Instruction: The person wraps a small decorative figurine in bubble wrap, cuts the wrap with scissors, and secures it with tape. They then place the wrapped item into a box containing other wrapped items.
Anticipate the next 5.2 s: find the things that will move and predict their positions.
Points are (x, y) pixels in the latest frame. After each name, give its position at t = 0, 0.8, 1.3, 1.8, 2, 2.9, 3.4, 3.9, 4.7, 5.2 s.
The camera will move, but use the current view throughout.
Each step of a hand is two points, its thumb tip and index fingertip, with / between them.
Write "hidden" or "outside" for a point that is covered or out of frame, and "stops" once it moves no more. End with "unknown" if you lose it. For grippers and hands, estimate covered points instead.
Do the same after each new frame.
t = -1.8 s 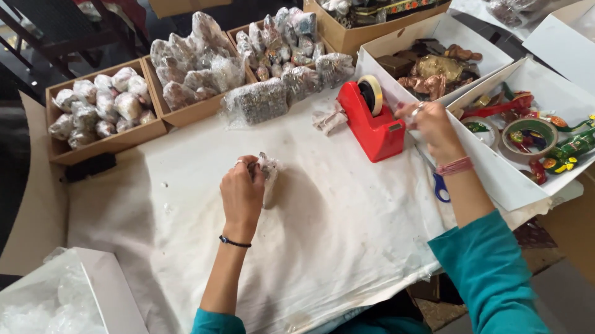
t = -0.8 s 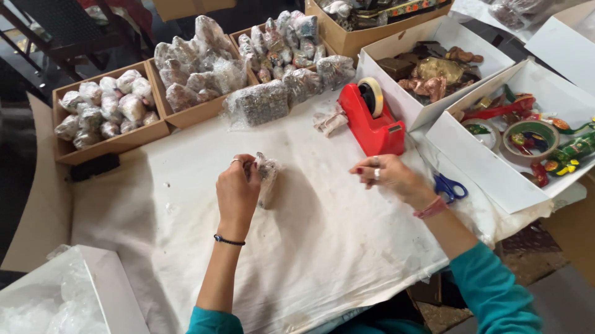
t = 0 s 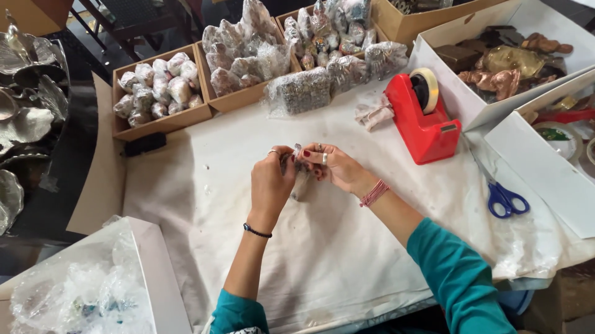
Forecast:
left hand: (290, 158)/(290, 153) (293, 161)/(292, 151) (296, 162)/(294, 156) (298, 166)/(299, 160) (293, 164)/(296, 158) (285, 162)/(278, 154) (279, 160)/(272, 148) (291, 165)/(288, 157) (294, 165)/(290, 163) (296, 171)/(290, 161)
right hand: (305, 154)/(302, 159) (303, 156)/(308, 168) (307, 162)/(310, 170) (313, 168)/(316, 177) (313, 173)/(306, 182) (338, 144)/(331, 148) (319, 168)/(315, 152) (324, 162)/(310, 155) (316, 174)/(310, 164) (312, 163)/(314, 162)

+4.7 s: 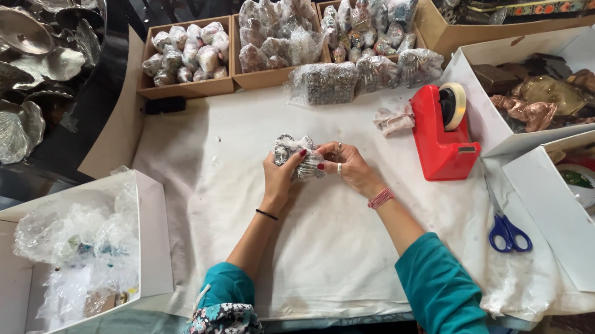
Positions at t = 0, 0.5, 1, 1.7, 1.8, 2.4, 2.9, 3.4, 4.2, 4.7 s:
bubble-wrapped silver figurine: (297, 157) (301, 156) (297, 158) (299, 160) (302, 160) (306, 160) (308, 159) (308, 159) (311, 160) (314, 159)
left hand: (301, 153)/(298, 150) (302, 159)/(298, 148) (303, 158)/(296, 148) (307, 156)/(299, 150) (308, 156)/(300, 150) (312, 158)/(303, 149) (313, 156)/(305, 148) (312, 156)/(304, 149) (317, 159)/(308, 150) (324, 160)/(311, 152)
right hand: (321, 166)/(317, 155) (320, 155)/(322, 154) (317, 162)/(317, 155) (336, 157)/(325, 158) (363, 142)/(349, 146) (517, 130)/(502, 136) (483, 137)/(482, 140) (500, 150)/(497, 153) (376, 172)/(373, 175) (335, 162)/(330, 161)

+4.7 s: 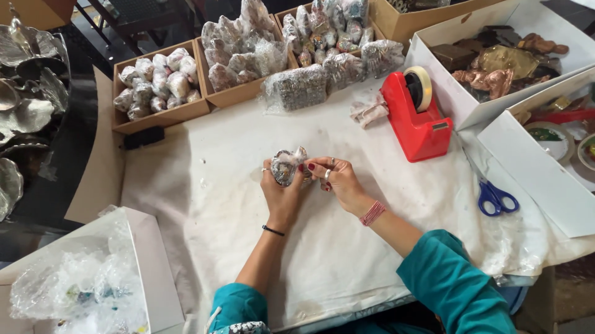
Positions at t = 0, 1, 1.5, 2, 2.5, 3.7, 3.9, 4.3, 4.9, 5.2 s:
bubble-wrapped silver figurine: (291, 167) (294, 170) (294, 170) (292, 169) (289, 167) (323, 149) (322, 153) (309, 150) (304, 152) (300, 158)
left hand: (300, 167)/(287, 161) (309, 170)/(292, 163) (301, 164)/(290, 162) (300, 162)/(290, 162) (262, 161)/(282, 155) (316, 174)/(295, 150) (325, 179)/(314, 163) (305, 173)/(301, 159) (303, 176)/(279, 144) (297, 174)/(274, 137)
right hand: (312, 166)/(307, 166) (313, 177)/(318, 164) (307, 189)/(317, 164) (314, 190)/(324, 168) (306, 201)/(306, 163) (337, 166)/(333, 146) (338, 164)/(333, 152) (340, 160)/(327, 148) (314, 188)/(331, 144) (318, 193)/(324, 160)

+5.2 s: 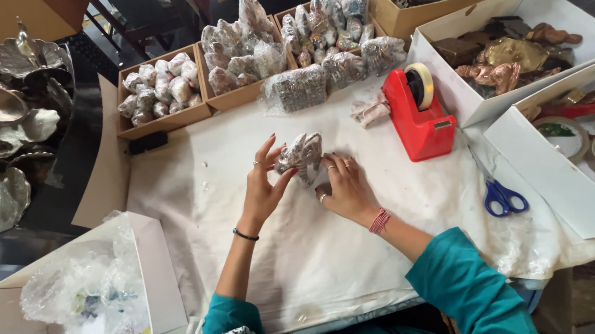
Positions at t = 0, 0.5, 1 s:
bubble-wrapped silver figurine: (300, 158) (300, 157) (290, 147)
left hand: (298, 173)/(274, 137) (310, 180)/(279, 147) (290, 143)/(271, 152)

